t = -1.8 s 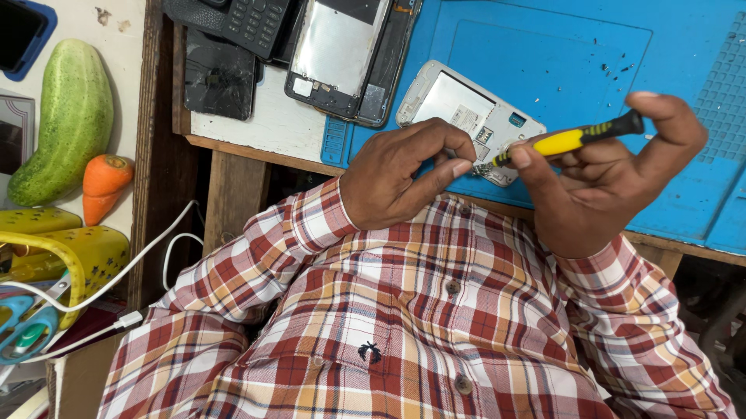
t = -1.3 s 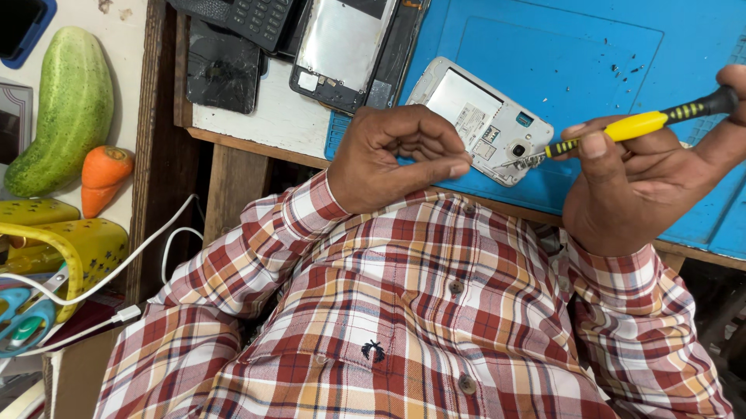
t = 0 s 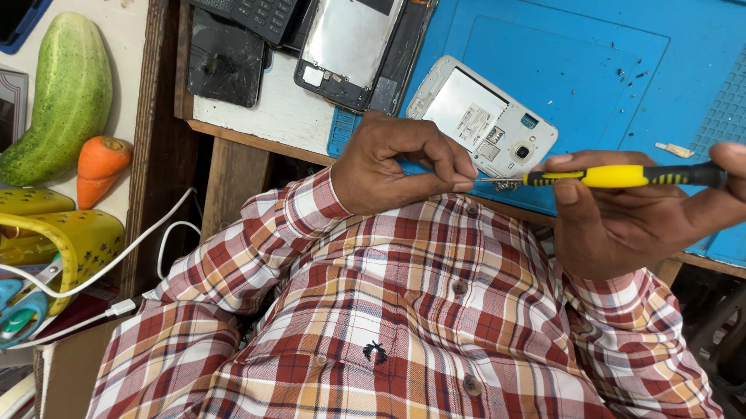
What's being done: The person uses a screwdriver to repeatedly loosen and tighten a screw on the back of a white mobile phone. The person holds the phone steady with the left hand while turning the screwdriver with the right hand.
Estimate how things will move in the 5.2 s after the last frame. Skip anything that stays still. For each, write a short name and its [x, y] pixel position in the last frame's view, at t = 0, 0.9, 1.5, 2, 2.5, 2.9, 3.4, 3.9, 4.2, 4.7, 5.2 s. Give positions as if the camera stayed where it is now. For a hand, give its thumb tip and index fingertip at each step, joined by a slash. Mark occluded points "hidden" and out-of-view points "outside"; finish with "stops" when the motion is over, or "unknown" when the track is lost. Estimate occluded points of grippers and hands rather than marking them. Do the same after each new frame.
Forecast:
yellow and black screwdriver: [613, 177] [616, 192] [611, 193] [613, 193] [609, 192] [608, 191] [634, 175] [693, 126] [691, 125] [693, 119] [680, 124]
left hand: [462, 186]/[447, 182] [464, 162]/[437, 160] [468, 168]/[438, 164] [469, 168]/[437, 166] [469, 167]/[438, 162] [467, 165]/[438, 158] [468, 161]/[439, 160] [474, 163]/[469, 150] [484, 164]/[477, 147] [488, 168]/[478, 151] [487, 169]/[477, 154]
right hand: [570, 176]/[696, 153] [570, 180]/[703, 175] [568, 179]/[713, 183] [568, 177]/[710, 182] [564, 177]/[701, 186] [562, 179]/[698, 184] [586, 166]/[729, 167] [650, 131]/[663, 123] [653, 148]/[697, 135] [651, 135]/[694, 132] [642, 136]/outside

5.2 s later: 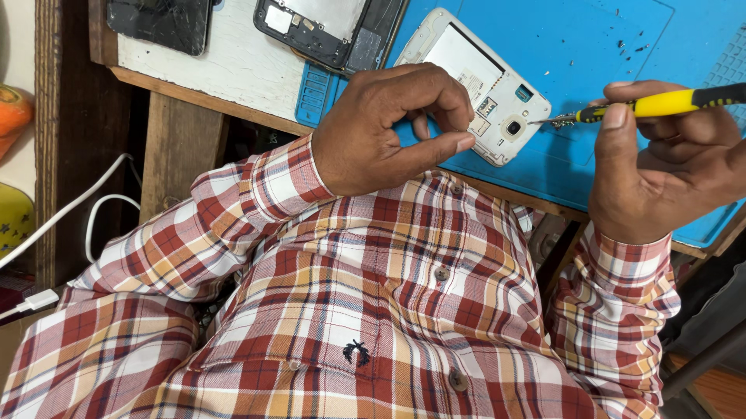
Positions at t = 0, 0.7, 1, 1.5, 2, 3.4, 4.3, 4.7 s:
yellow and black screwdriver: [659, 105] [635, 114] [632, 111] [626, 116] [625, 120] [624, 112] [629, 98] [622, 105]
right hand: [618, 115]/[731, 105] [596, 130]/[732, 97] [585, 128]/[723, 94] [581, 132]/[721, 93] [573, 125]/[709, 91] [571, 121]/[718, 102] [575, 122]/[722, 87] [573, 125]/[722, 86]

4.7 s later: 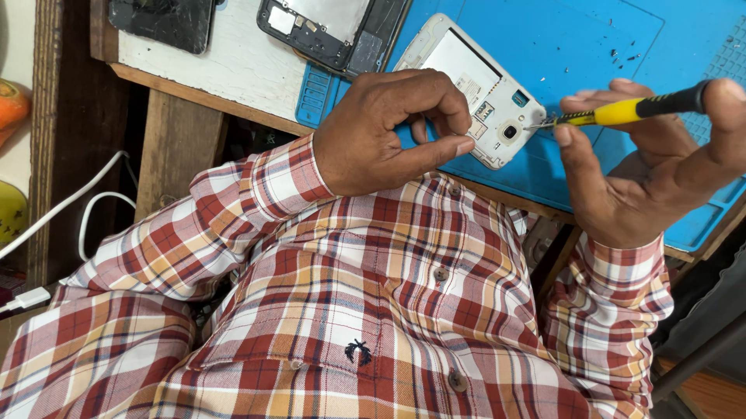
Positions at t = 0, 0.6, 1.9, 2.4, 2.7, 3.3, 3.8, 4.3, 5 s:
yellow and black screwdriver: [615, 112] [614, 113] [616, 110] [611, 114] [617, 117] [620, 111] [623, 108] [674, 101] [599, 118]
left hand: [468, 147]/[456, 133] [469, 141]/[462, 124] [469, 193]/[435, 174] [471, 189]/[440, 173] [470, 188]/[439, 172] [472, 188]/[443, 172] [473, 188]/[443, 172] [476, 176]/[479, 141] [477, 173]/[474, 154]
right hand: [567, 131]/[711, 95] [565, 127]/[705, 94] [568, 126]/[706, 98] [558, 123]/[690, 108] [571, 128]/[714, 99] [572, 128]/[717, 99] [573, 115]/[717, 89] [601, 125]/outside [544, 144]/[688, 103]

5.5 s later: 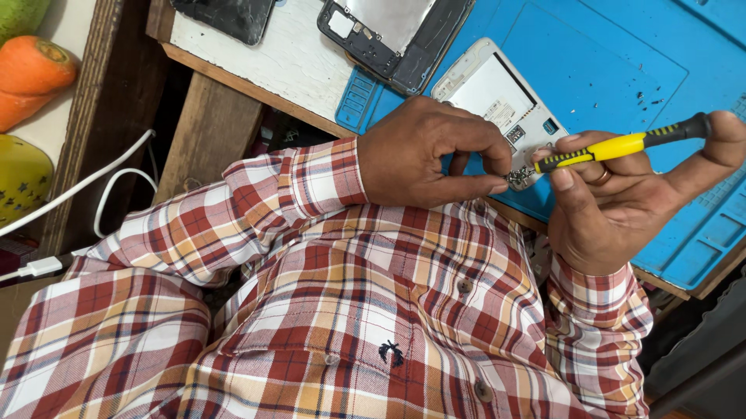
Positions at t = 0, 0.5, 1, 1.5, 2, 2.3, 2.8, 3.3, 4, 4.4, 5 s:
yellow and black screwdriver: [613, 148] [610, 147] [607, 151] [653, 155] [680, 148] [676, 148] [637, 183] [621, 195] [610, 197] [646, 182] [634, 158]
left hand: [499, 191]/[498, 173] [501, 191]/[513, 160] [499, 189]/[507, 161] [490, 167]/[481, 160] [487, 160]/[493, 148] [477, 132]/[484, 120] [477, 144]/[478, 135] [480, 150]/[476, 138] [479, 152]/[474, 143] [478, 136]/[481, 127] [499, 150]/[511, 131]
right hand: [565, 167]/[713, 125] [558, 171]/[692, 131] [558, 173]/[691, 136] [591, 167]/[743, 139] [626, 165]/outside [626, 162]/outside [585, 174]/[646, 169] [562, 180]/[597, 171] [552, 178]/[622, 177] [589, 168]/[741, 203] [588, 154]/[725, 161]

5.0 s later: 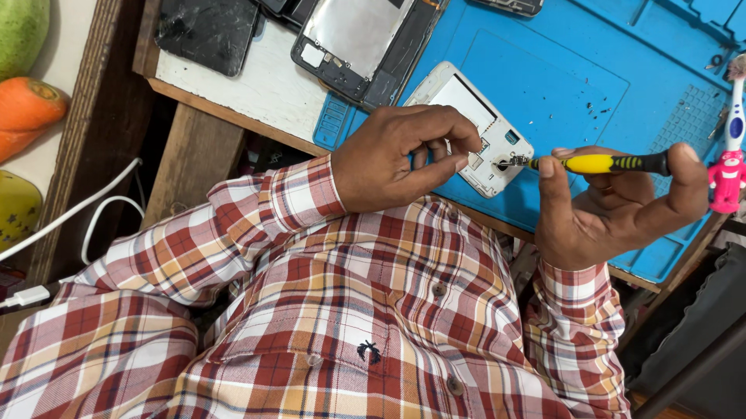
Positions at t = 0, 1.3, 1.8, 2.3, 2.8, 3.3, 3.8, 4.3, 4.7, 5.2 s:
yellow and black screwdriver: [589, 164] [571, 158] [567, 156] [560, 156] [566, 157] [565, 154] [565, 152] [554, 158] [567, 158] [574, 145]
right hand: [550, 163]/[662, 162] [536, 168]/[649, 153] [532, 170]/[641, 149] [521, 166]/[636, 149] [524, 165]/[635, 154] [521, 159]/[639, 146] [527, 165]/[633, 146] [523, 165]/[626, 152] [526, 163]/[639, 153] [528, 162]/[643, 142]

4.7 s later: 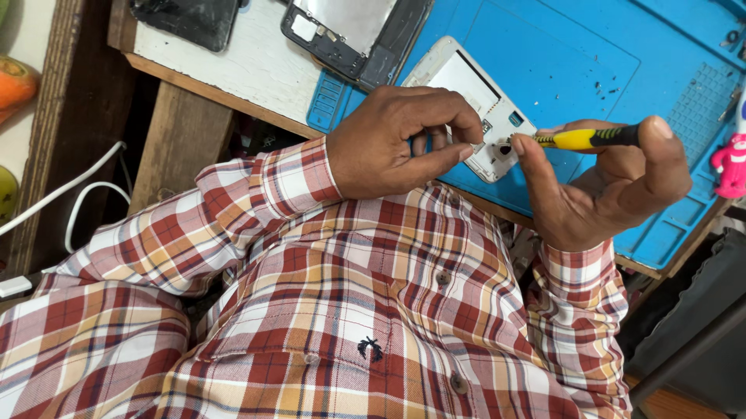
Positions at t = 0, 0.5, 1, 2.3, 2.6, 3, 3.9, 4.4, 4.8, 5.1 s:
yellow and black screwdriver: [574, 140] [582, 126] [567, 140] [561, 131] [554, 138] [549, 137] [569, 125] [645, 115] [576, 134] [563, 137]
left hand: [473, 154]/[475, 141] [469, 155]/[472, 140] [462, 155]/[468, 144] [453, 153]/[457, 144] [452, 150]/[457, 141] [450, 151]/[456, 141] [449, 148]/[454, 138] [440, 177]/[465, 147] [443, 174]/[458, 147] [446, 178]/[459, 150]
right hand: [530, 146]/[653, 134] [532, 144]/[657, 123] [522, 147]/[636, 127] [509, 145]/[630, 123] [500, 146]/[615, 119] [505, 146]/[617, 124] [542, 129]/[677, 118] [611, 121]/[599, 123] [536, 140]/[631, 128] [521, 143]/[640, 126]

